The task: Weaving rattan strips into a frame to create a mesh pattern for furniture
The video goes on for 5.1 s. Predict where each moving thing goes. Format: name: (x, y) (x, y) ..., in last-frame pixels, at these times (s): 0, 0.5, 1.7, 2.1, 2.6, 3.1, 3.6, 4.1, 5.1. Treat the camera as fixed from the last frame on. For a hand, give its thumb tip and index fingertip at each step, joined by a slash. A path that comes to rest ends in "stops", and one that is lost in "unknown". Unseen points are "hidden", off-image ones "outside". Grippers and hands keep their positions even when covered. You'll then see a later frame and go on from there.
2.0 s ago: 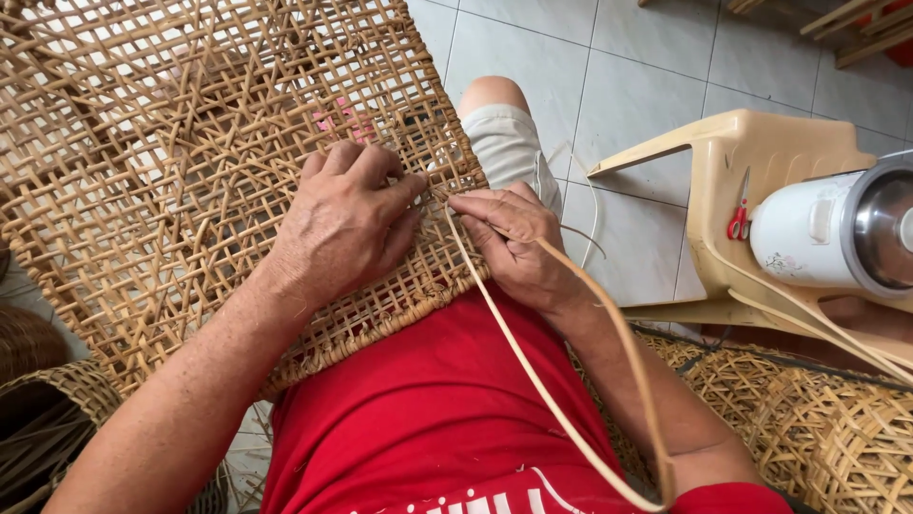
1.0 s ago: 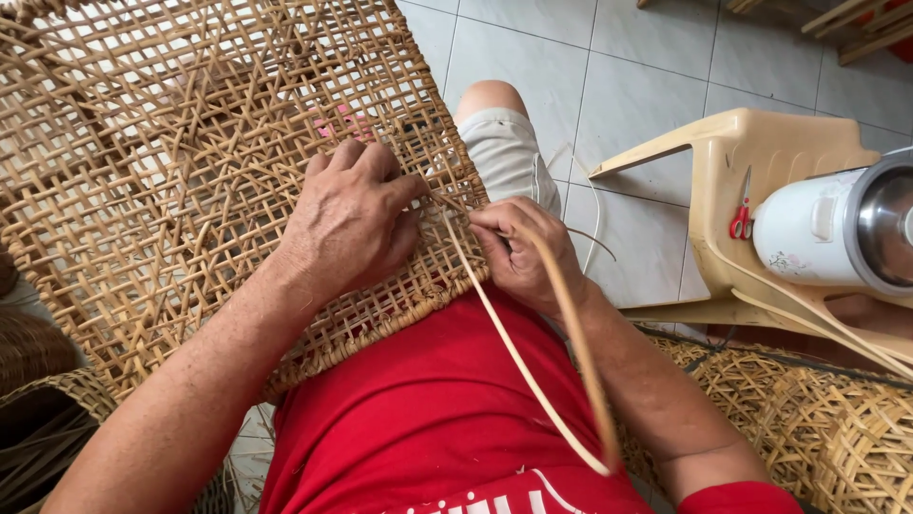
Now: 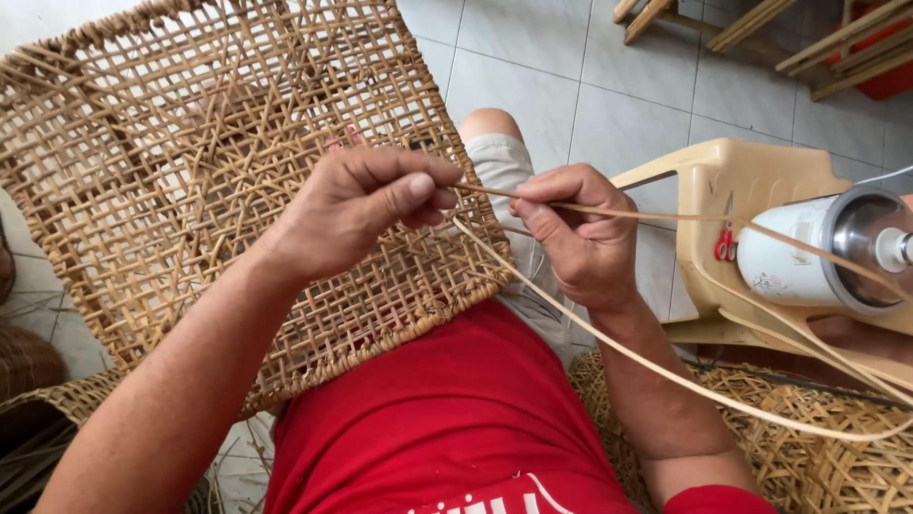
long thin rattan strip: (856, 435) (752, 214) (770, 80) (812, 342) (822, 276) (833, 271) (833, 271) (828, 289) (791, 294)
woven rattan mesh panel with frame: (242, 193) (242, 193) (263, 190) (257, 196) (258, 196) (262, 197) (265, 195) (266, 192) (269, 184)
left hand: (428, 185)/(457, 171) (393, 181)/(430, 167) (476, 302)/(493, 218) (486, 328)/(507, 266) (486, 327)/(509, 272) (488, 327)/(511, 272) (486, 321)/(510, 268) (486, 320)/(510, 263) (493, 324)/(512, 256)
right hand: (521, 202)/(525, 196) (484, 193)/(491, 184) (553, 166)/(544, 159) (499, 177)/(491, 177) (471, 137)/(469, 145) (479, 134)/(474, 147) (482, 136)/(474, 153) (491, 148)/(481, 163) (520, 169)/(501, 173)

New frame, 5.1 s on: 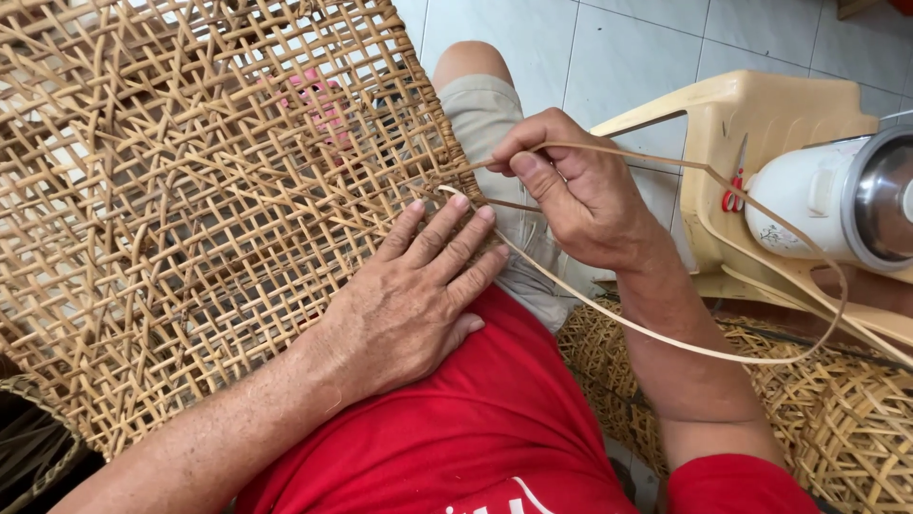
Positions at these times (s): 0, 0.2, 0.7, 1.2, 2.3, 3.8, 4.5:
long thin rattan strip: (835, 321) (857, 325) (790, 399) (773, 400) (718, 480) (836, 90) (529, 54)
left hand: (485, 325)/(506, 250) (484, 325)/(507, 249) (484, 322)/(508, 250) (484, 321)/(507, 248) (483, 323)/(504, 248) (463, 242)/(449, 180) (420, 177)/(405, 174)
right hand: (518, 156)/(495, 159) (537, 150)/(513, 151) (517, 175)/(502, 171) (493, 175)/(482, 175) (472, 191)/(459, 202) (555, 137)/(530, 133) (520, 164)/(500, 160)

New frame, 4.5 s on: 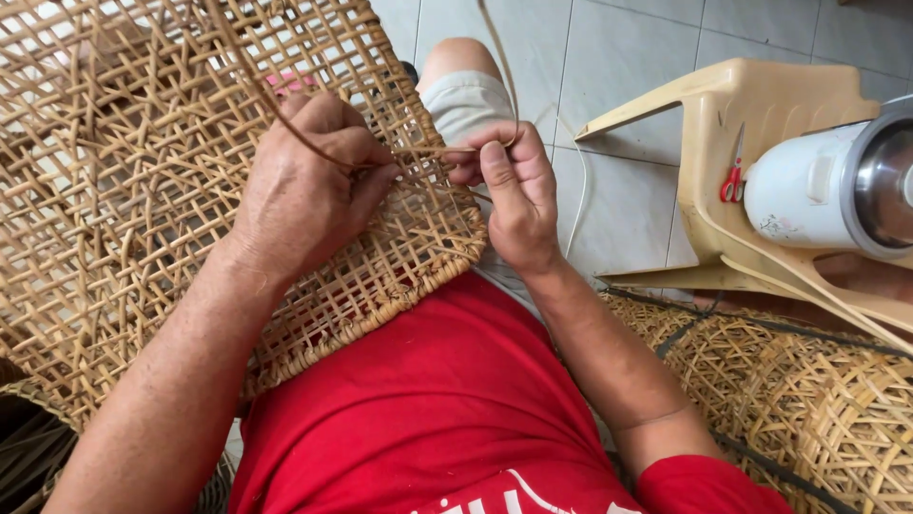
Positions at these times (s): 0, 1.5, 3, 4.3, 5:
long thin rattan strip: (492, 36) (465, 65) (740, 404) (735, 436) (685, 473)
woven rattan mesh panel with frame: (193, 171) (206, 174) (175, 184) (170, 159) (161, 162)
left hand: (394, 168)/(377, 165) (345, 139)/(319, 142) (458, 272)/(470, 241) (374, 177)/(355, 162) (381, 189)/(382, 160)
right hand: (489, 149)/(471, 146) (486, 165)/(472, 160) (432, 125)/(431, 132) (458, 210)/(444, 200) (454, 224)/(439, 218)

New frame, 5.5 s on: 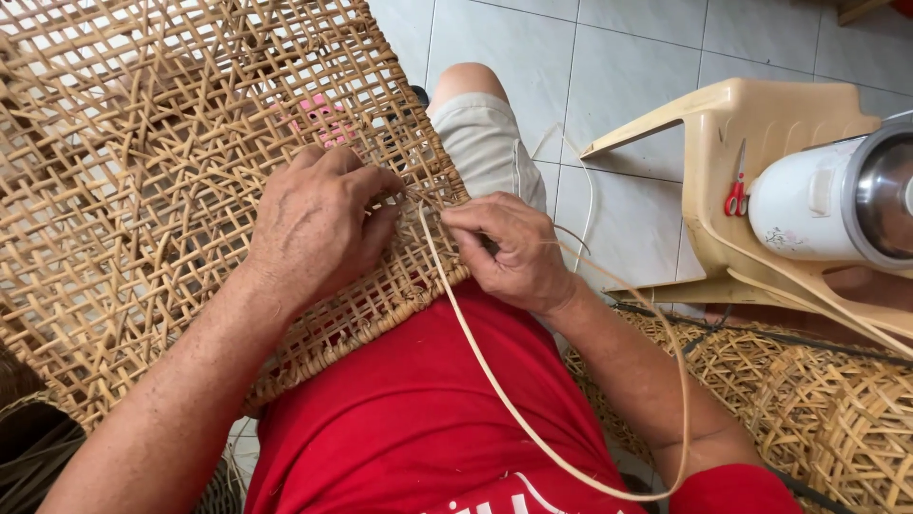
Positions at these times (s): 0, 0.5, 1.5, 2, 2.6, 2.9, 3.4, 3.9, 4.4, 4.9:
long thin rattan strip: (673, 485) (797, 391) (769, 444) (745, 458) (683, 493) (700, 490) (655, 475) (714, 425) (771, 272) (759, 393)
woven rattan mesh panel with frame: (203, 171) (209, 173) (215, 172) (214, 168) (215, 170) (218, 168) (220, 167) (223, 173) (224, 174) (206, 184)
left hand: (400, 204)/(392, 182) (395, 211)/(385, 185) (386, 205)/(384, 192) (416, 240)/(403, 181) (416, 244)/(405, 186) (413, 243)/(402, 189) (409, 237)/(395, 189) (401, 249)/(382, 201) (385, 244)/(362, 212) (393, 230)/(386, 183)
right hand: (453, 227)/(441, 218) (482, 200)/(470, 190) (468, 214)/(456, 206) (470, 215)/(457, 207) (468, 217)/(450, 208) (466, 213)/(450, 206) (474, 217)/(458, 209) (458, 216)/(447, 208) (464, 214)/(452, 203) (458, 219)/(447, 211)

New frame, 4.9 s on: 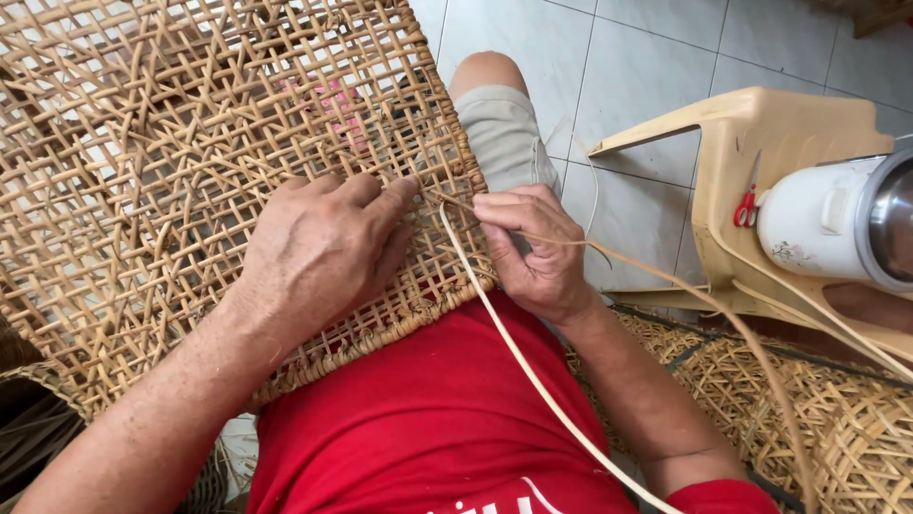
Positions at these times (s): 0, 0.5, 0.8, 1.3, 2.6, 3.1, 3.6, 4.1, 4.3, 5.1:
long thin rattan strip: (802, 464) (781, 509) (770, 498) (853, 434) (776, 438) (820, 465) outside (835, 472) (813, 429) (710, 252)
woven rattan mesh panel with frame: (221, 164) (219, 155) (218, 150) (220, 156) (234, 167) (226, 159) (226, 157) (224, 156) (224, 161) (222, 187)
left hand: (417, 226)/(414, 173) (417, 222)/(416, 179) (415, 224)/(418, 179) (422, 230)/(420, 201) (414, 225)/(405, 177) (416, 241)/(412, 178) (428, 270)/(421, 176) (420, 266)/(421, 176) (397, 244)/(400, 155) (397, 201)/(437, 174)
right hand: (487, 221)/(476, 211) (484, 226)/(478, 218) (477, 232)/(473, 222) (492, 216)/(482, 207) (472, 230)/(464, 219) (480, 222)/(470, 213) (474, 230)/(467, 222) (481, 222)/(472, 213) (502, 226)/(494, 218) (514, 195)/(516, 196)

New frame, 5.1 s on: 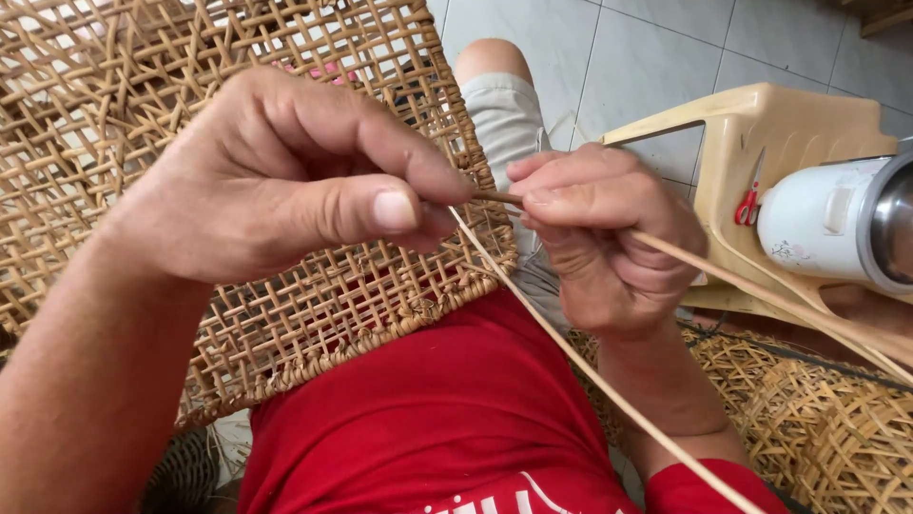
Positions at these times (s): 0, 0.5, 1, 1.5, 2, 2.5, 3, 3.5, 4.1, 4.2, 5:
long thin rattan strip: (770, 297) (724, 273) (712, 270) (740, 336) (806, 336) outside outside (896, 115) (912, 157) (899, 193) (816, 419)
woven rattan mesh panel with frame: (214, 157) (214, 157) (214, 157) (214, 157) (214, 157) (155, 213) (161, 198) (176, 191) stops
left hand: (409, 219)/(454, 186) (437, 233)/(444, 211) (461, 236)/(427, 232) (439, 242)/(426, 242) (433, 248)/(436, 211) (457, 296)/(476, 255) (453, 288)/(472, 273) (455, 290)/(480, 266) (455, 291)/(473, 273) (458, 290)/(473, 273) (458, 288)/(464, 276)
right hand: (539, 210)/(541, 211) (586, 231)/(581, 232) (559, 217)/(564, 221) (531, 246)/(537, 244) (519, 236)/(506, 219) (482, 134)/(476, 140) (434, 106)/(430, 119) (407, 96)/(412, 107) (403, 127)/(410, 148) (407, 130)/(411, 145) (454, 174)/(440, 172)

